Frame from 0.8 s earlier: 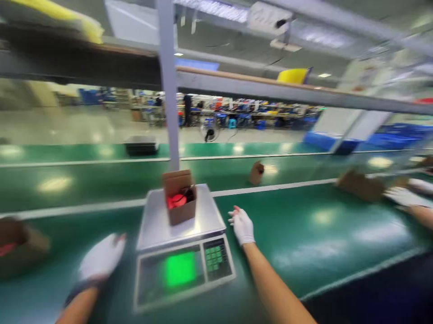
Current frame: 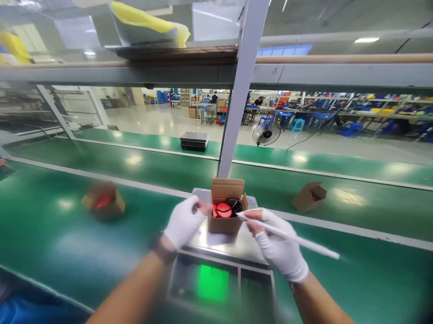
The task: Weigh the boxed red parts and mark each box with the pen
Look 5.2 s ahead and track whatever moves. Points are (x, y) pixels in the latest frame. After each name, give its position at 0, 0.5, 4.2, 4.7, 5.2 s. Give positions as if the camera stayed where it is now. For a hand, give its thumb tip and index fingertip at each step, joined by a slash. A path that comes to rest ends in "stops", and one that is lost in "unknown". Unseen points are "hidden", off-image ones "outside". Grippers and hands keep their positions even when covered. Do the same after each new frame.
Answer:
white pen: (290, 237) (241, 200) hidden (317, 230) (242, 203)
cardboard box with red part: (227, 208) (225, 202) (100, 202) stops
cardboard box with red part: (310, 197) (310, 197) (310, 197) (310, 197) (223, 205)
left hand: (207, 205)/(200, 213) (206, 198)/(210, 211) (157, 237)/(155, 241) (186, 203)/(183, 213) (203, 199)/(206, 210)
right hand: (250, 222)/(245, 218) (216, 203)/(219, 214) unknown

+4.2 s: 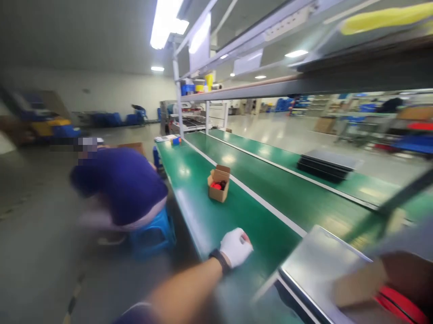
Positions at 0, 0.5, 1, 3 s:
cardboard box with red part: (389, 293) (389, 293) (401, 296) (391, 313)
left hand: (249, 241)/(245, 242) (320, 240)/(304, 245) (351, 254)/(349, 272) (375, 274)/(388, 274)

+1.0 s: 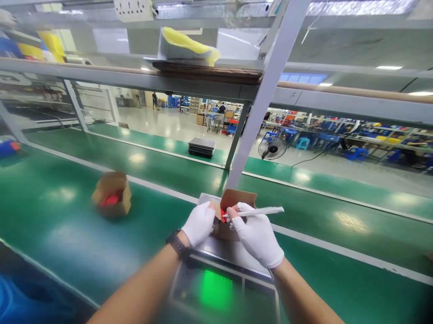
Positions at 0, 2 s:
cardboard box with red part: (233, 212) (232, 224)
left hand: (214, 205)/(216, 216) (223, 210)/(227, 206)
right hand: (232, 211)/(231, 220) (247, 216)/(244, 212)

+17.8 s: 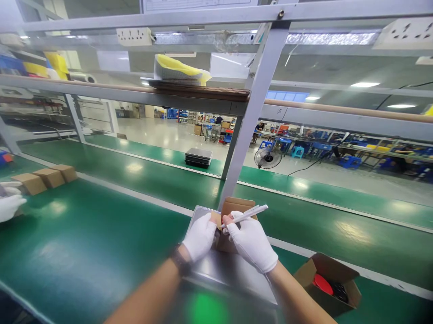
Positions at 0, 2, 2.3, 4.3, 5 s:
cardboard box with red part: (233, 222) (129, 209) (129, 209) hidden hidden
cardboard box with red part: (328, 284) (319, 260) (260, 238) hidden (235, 229)
right hand: (227, 216)/(228, 229) (339, 266)/(336, 274) (291, 238)/(285, 242) (227, 222)/(229, 236) (228, 220)/(229, 235)

